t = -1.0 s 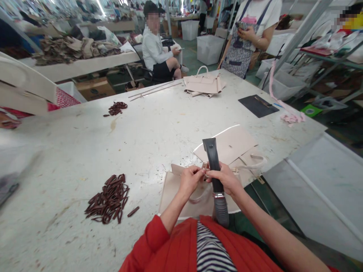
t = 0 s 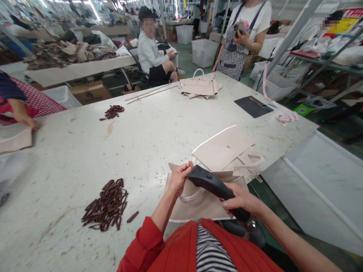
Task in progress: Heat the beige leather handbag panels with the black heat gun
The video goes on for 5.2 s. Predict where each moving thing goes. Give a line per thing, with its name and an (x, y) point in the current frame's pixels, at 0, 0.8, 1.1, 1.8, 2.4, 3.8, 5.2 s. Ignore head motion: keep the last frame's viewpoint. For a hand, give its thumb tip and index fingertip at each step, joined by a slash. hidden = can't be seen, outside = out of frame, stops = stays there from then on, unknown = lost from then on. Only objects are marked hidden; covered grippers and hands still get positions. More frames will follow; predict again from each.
black heat gun: (227, 196) (255, 171) (248, 161) (225, 167) (224, 164) (222, 171) (225, 171)
beige leather handbag panel: (201, 201) (199, 192) (192, 186) (208, 175) (208, 171) (203, 177) (203, 180)
left hand: (192, 168)/(194, 168) (187, 161)/(188, 165) (198, 155)/(199, 154) (216, 150)/(214, 154) (217, 154)/(215, 157) (216, 161)/(214, 162) (210, 165)/(210, 152)
right hand: (223, 206)/(220, 198) (242, 165)/(242, 154) (237, 158)/(243, 135) (218, 153)/(215, 154) (220, 149)/(217, 152) (219, 154)/(215, 157) (220, 152)/(216, 147)

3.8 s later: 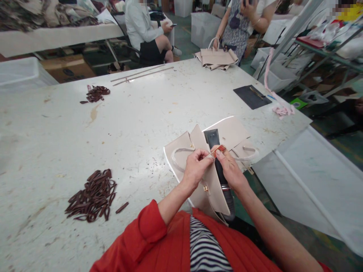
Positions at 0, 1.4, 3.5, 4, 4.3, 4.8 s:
black heat gun: (221, 172) (224, 173) hidden (328, 192) (265, 179) (219, 192)
beige leather handbag panel: (197, 178) (197, 182) hidden hidden hidden (179, 151)
left hand: (213, 159)/(211, 160) (207, 164)/(208, 148) unknown
right hand: (219, 152)/(213, 155) (221, 150)/(215, 143) unknown

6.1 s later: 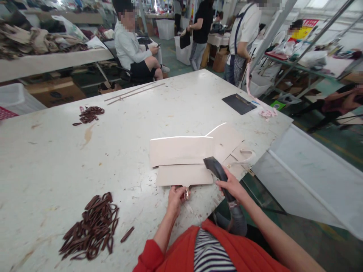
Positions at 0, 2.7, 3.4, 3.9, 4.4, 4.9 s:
black heat gun: (226, 189) (261, 158) (230, 164) (216, 159) (181, 181) (181, 162)
beige leather handbag panel: (181, 161) (205, 160) (193, 162) (188, 165) (188, 162) (174, 153)
left hand: (186, 187)/(183, 185) (212, 180)/(216, 190) (200, 180)/(203, 190) (194, 184)/(196, 187) (194, 186)/(195, 190) (174, 170)/(177, 175)
right hand: (216, 182)/(219, 165) (261, 164)/(262, 151) (222, 157)/(215, 149) (209, 155)/(206, 145) (167, 181)/(157, 169) (180, 166)/(172, 150)

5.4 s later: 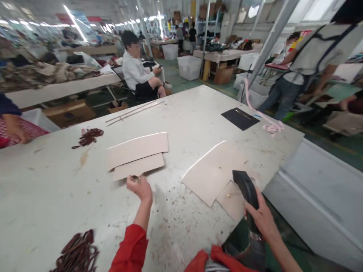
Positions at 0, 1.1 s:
black heat gun: (251, 208) (242, 225)
left hand: (154, 175)/(143, 172) (210, 206)/(214, 198)
right hand: (245, 201)/(253, 188) (243, 230)/(240, 206)

